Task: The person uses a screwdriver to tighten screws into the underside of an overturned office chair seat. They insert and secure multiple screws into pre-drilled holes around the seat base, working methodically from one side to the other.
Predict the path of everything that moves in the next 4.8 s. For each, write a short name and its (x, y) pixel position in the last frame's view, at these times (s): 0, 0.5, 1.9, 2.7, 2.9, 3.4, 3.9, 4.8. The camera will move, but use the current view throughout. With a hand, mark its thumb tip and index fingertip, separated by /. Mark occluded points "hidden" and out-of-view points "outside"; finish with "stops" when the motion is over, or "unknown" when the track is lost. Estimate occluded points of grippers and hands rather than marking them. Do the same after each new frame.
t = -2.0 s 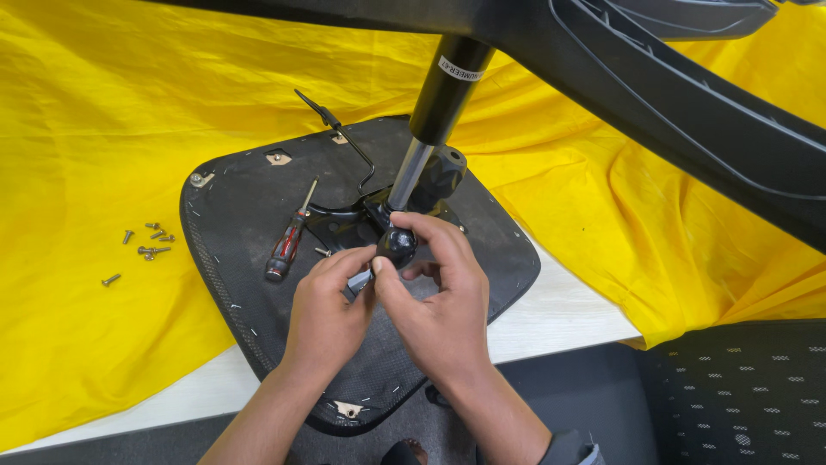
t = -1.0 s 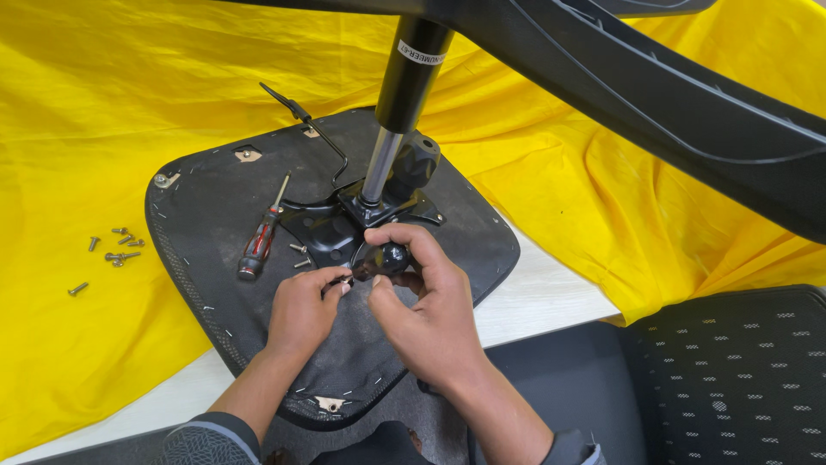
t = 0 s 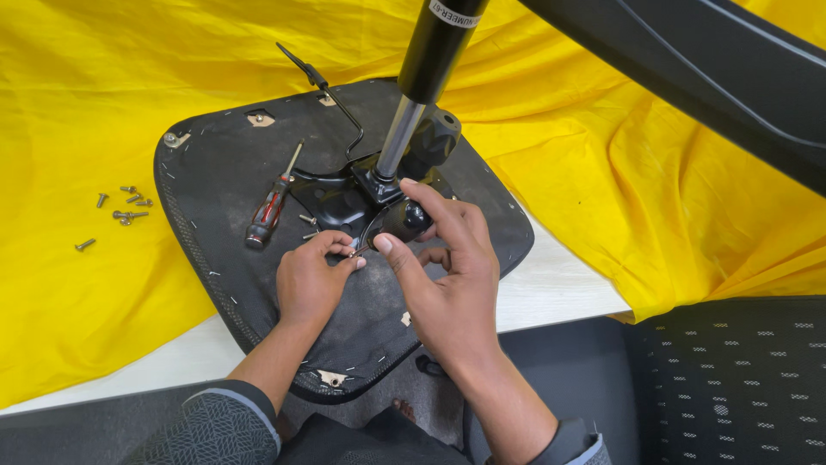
black-handled screwdriver: (398, 223) (403, 211) (408, 202) (404, 194) (403, 191) (397, 188) (392, 192) (390, 205)
left hand: (360, 261)/(348, 244) (361, 263)/(357, 251) (362, 269)/(357, 257) (365, 274)/(351, 237) (379, 264)/(367, 211) (380, 227)/(376, 192) (390, 226)/(383, 185) (384, 240)/(385, 193)
right hand: (383, 246)/(403, 189) (391, 223)/(412, 170) (384, 209)/(416, 156) (399, 209)/(413, 155) (401, 205)/(416, 149) (386, 195)/(417, 156) (391, 198)/(408, 167) (386, 221)/(401, 176)

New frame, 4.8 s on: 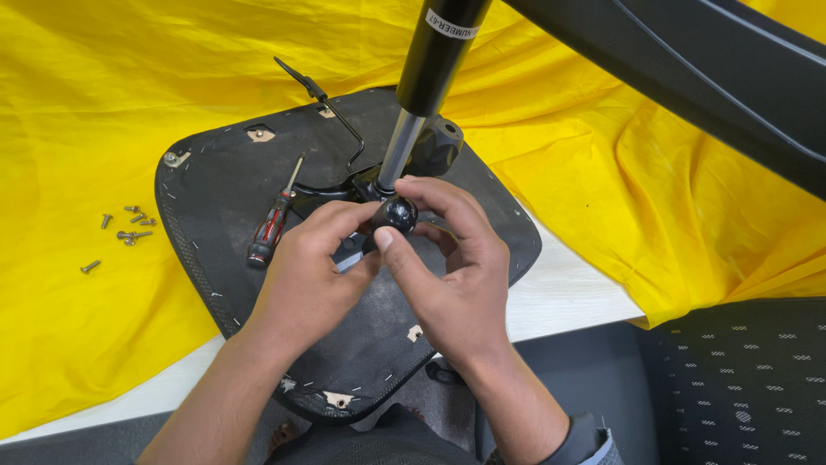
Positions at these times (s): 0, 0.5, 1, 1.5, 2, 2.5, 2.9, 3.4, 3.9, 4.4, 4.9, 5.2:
black-handled screwdriver: (391, 218) (402, 220) (413, 221) (424, 220) (450, 215) (440, 220) (447, 219) (444, 216) (445, 219) (448, 222) (444, 233) (440, 250)
red and black screwdriver: (271, 226) (271, 226) (271, 226) (271, 226) (271, 226) (271, 226) (271, 226) (276, 206) (269, 213) (274, 208) stops
silver screw: hidden hidden (358, 265) (358, 262) (357, 263) (356, 262) (339, 253) (312, 250) (315, 247) stops
left hand: (386, 254)/(386, 205) (389, 255)/(384, 214) (378, 274)/(371, 218) (358, 270)/(359, 252) (356, 270)/(358, 251) (357, 268)/(356, 258) (352, 258)/(337, 258) (299, 256)/(270, 225) (308, 259)/(307, 215) (316, 255)/(301, 217) (340, 280)/(324, 238) (386, 366)/(369, 298)
right hand: (387, 237)/(403, 189) (398, 232)/(422, 195) (418, 228)/(445, 189) (411, 233)/(438, 178) (444, 227)/(477, 178) (433, 230)/(465, 181) (437, 228)/(469, 184) (435, 225)/(470, 181) (433, 229)/(468, 182) (437, 231)/(471, 185) (426, 240)/(461, 197) (417, 253)/(452, 215)

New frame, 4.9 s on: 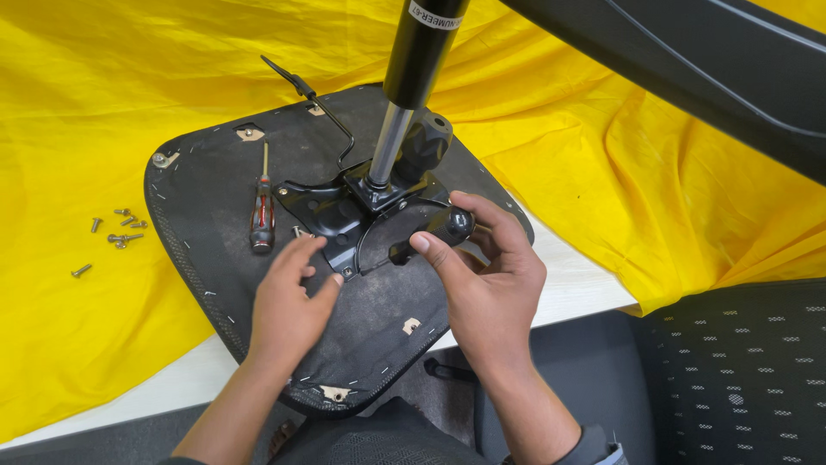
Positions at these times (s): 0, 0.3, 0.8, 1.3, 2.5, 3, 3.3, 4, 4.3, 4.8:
black-handled screwdriver: (436, 232) (433, 249) (473, 262) (516, 258) (388, 271) (325, 281) (302, 288) (319, 298) (281, 266) (212, 220)
left hand: (337, 282)/(321, 240) (384, 366)/(366, 298) (313, 353)/(309, 329) (339, 382)/(330, 340) (293, 309)/(280, 267) (233, 318)/(229, 300) (207, 320)/(203, 309) (304, 330)/(291, 284) (278, 294)/(268, 291) (208, 244)/(199, 254)
right hand: (419, 239)/(452, 196) (410, 252)/(444, 214) (456, 266)/(480, 242) (500, 253)/(520, 239) (364, 273)/(402, 254) (311, 265)/(353, 265) (275, 275)/(325, 277) (295, 299)/(326, 268) (254, 284)/(287, 233) (318, 73)/(304, 43)

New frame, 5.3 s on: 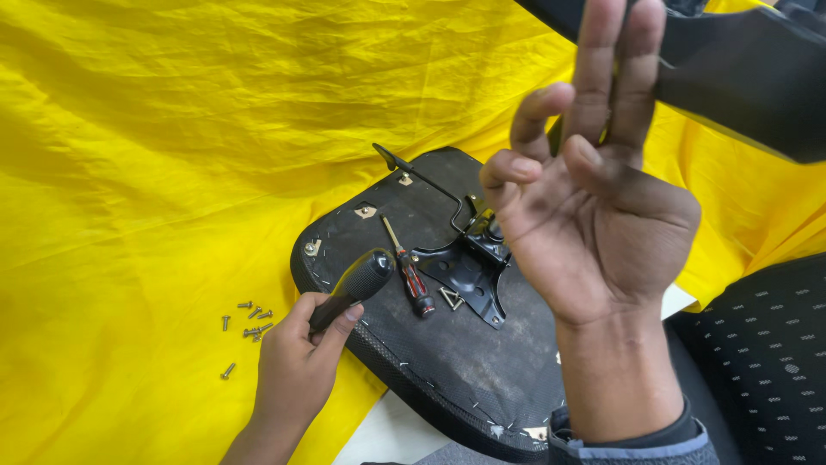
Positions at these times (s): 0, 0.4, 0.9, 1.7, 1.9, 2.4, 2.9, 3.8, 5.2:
black-handled screwdriver: (352, 288) (357, 292) (393, 295) (589, 396) (579, 413) (612, 377) (597, 337) (434, 261) (353, 231)
black office chair seat: (452, 297) (452, 297) (452, 297) (436, 297) (435, 299) (445, 288) (447, 295) (452, 281) (452, 281)
black star-shaped chair base: (723, 71) (698, 80) (698, 80) (698, 80) (706, 100) (713, 103) (675, 103) (553, 64) (553, 64)
left hand: (357, 310)/(344, 318) (359, 315)/(345, 318) (374, 308)/(378, 280) (314, 276)/(309, 283) (314, 281)/(311, 287) (338, 303)/(332, 316) (344, 309)/(289, 311) (314, 302)/(305, 290) (314, 312)/(309, 293)
right hand: (583, 155)/(656, 20) (569, 177)/(621, 116) (397, 321)/(403, 286) (550, 382)/(557, 400) (552, 395)/(575, 405) (581, 368)/(605, 373) (567, 358)/(592, 373) (429, 269)/(448, 239) (346, 236)/(359, 185)

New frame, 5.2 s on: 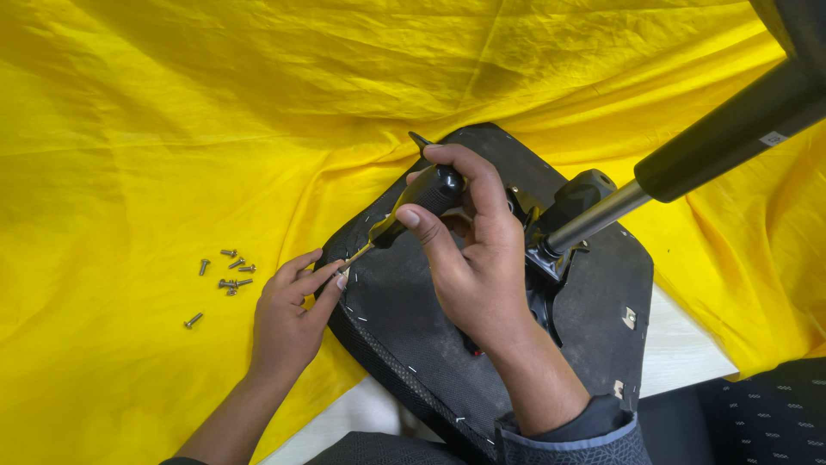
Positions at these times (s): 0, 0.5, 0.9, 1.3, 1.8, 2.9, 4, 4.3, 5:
black-handled screwdriver: (416, 207) (419, 210) (422, 211) (404, 206) (389, 211) (389, 191) (390, 208) (386, 206) (357, 202)
right hand: (406, 211)/(434, 153) (407, 216)/(435, 159) (408, 219)/(441, 159) (417, 214)/(430, 145) (399, 216)/(408, 151) (383, 208)/(392, 144) (383, 217)/(385, 161) (372, 216)/(379, 158) (368, 216)/(345, 149)

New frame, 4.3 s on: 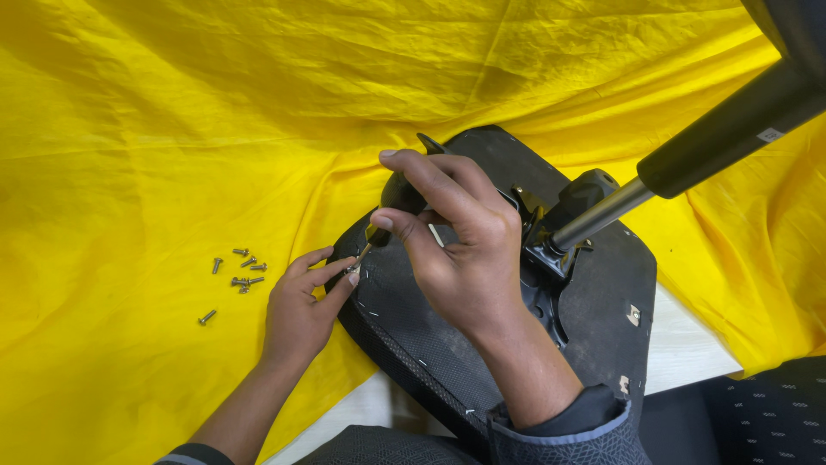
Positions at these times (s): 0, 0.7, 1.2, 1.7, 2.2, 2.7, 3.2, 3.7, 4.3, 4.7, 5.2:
black-handled screwdriver: (395, 201) (367, 197) (363, 198) (363, 198) (364, 195) (360, 196) (361, 194) (375, 189) (375, 187) (364, 199) (367, 199)
left hand: (354, 276)/(352, 258) (355, 278)/(350, 261) (356, 277)/(349, 263) (360, 278)/(352, 262) (361, 276)/(353, 262) (362, 275)/(355, 262) (357, 278)/(350, 266) (358, 278)/(349, 266) (353, 275)/(349, 264) (360, 277)/(352, 263) (358, 280)/(348, 275)
right hand: (381, 212)/(389, 154) (377, 211)/(356, 145) (373, 215)/(350, 154) (372, 212)/(345, 147) (373, 210)/(351, 143) (364, 213)/(341, 144) (362, 210)/(344, 144) (351, 198)/(370, 125) (372, 201)/(370, 130) (354, 212)/(345, 152) (346, 216)/(351, 152)

